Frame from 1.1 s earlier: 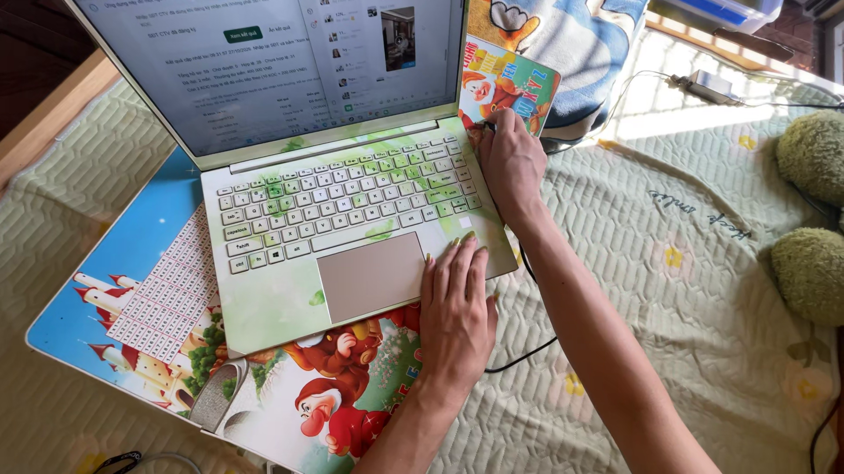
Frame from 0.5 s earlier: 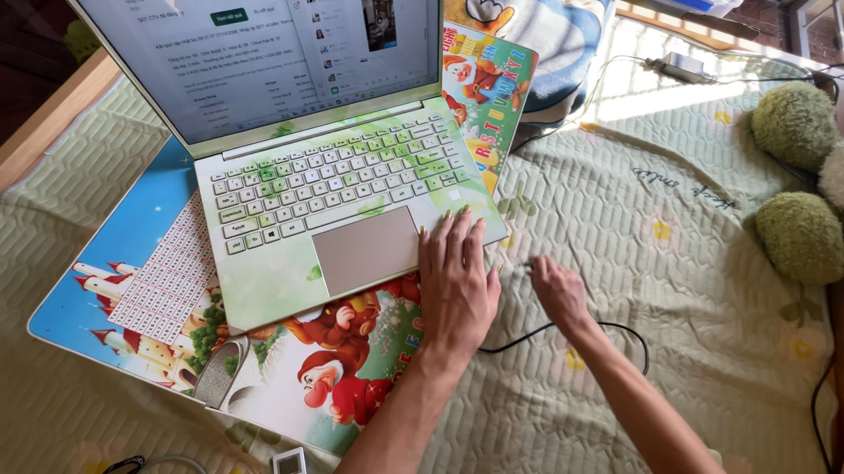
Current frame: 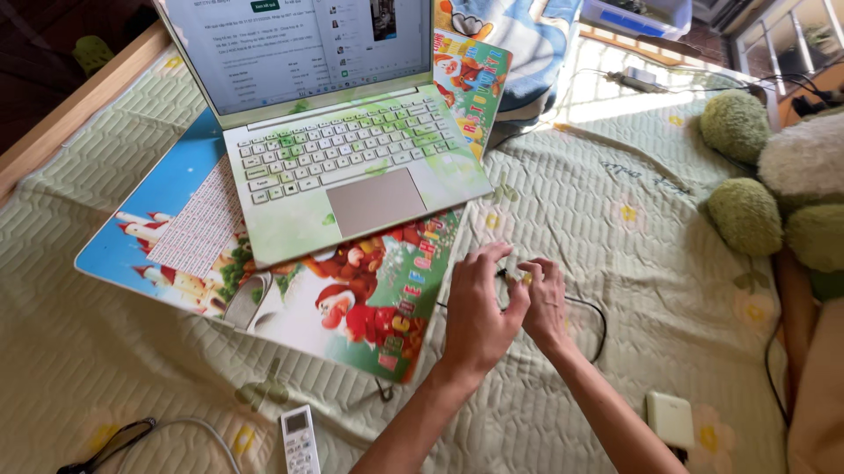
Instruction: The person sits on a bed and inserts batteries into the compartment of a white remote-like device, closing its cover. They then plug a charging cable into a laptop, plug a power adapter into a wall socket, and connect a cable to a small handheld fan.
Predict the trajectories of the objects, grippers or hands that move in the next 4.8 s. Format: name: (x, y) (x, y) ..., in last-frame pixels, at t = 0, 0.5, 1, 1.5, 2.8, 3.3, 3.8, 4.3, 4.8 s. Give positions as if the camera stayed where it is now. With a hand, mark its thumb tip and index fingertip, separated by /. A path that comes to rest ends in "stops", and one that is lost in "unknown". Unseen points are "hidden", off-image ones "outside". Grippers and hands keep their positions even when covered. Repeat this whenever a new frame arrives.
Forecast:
black laptop charging cable: (597, 311) (504, 303) stops
white power bank with short cable: (670, 420) (670, 420) (670, 420) (670, 420) (592, 432) (615, 456) (592, 465) (597, 445) (631, 451)
black USB cable: (769, 362) (769, 362) (769, 362) outside outside outside outside outside outside
left hand: (515, 283)/(503, 247) (527, 390)/(517, 358) (615, 441)/(609, 413) (627, 440)/(620, 419) (626, 455)/(622, 437) (675, 435)/(666, 438) (655, 451)/(639, 448) (633, 444)/(623, 419) (659, 453)/(656, 407)
right hand: (513, 285)/(522, 267) (565, 413)/(578, 402) outside (656, 455)/(680, 456) (657, 447)/(650, 447) (687, 412)/(690, 425) (732, 391)/(725, 395) (711, 424)/(700, 431) (717, 451)/(720, 445)

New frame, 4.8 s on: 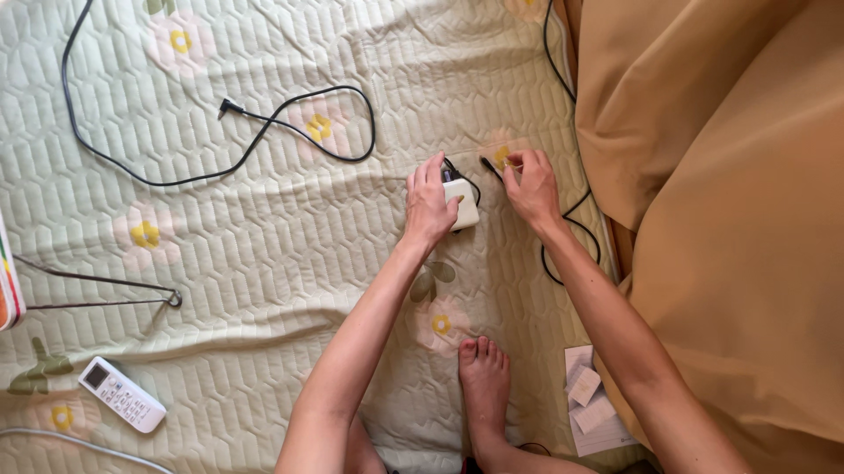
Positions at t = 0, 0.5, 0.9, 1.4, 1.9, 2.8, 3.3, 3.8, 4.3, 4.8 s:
light grey charging cable: (92, 445) (92, 445) (92, 445) (92, 445) (92, 445) (92, 445) outside outside outside outside
left hand: (455, 199)/(437, 154) (354, 224)/(324, 195) (202, 351)/(152, 329) outside outside outside outside outside outside outside
right hand: (508, 165)/(512, 157) (469, 166)/(470, 150) (327, 233)/(322, 206) (91, 460)/(79, 423) outside outside outside outside outside outside

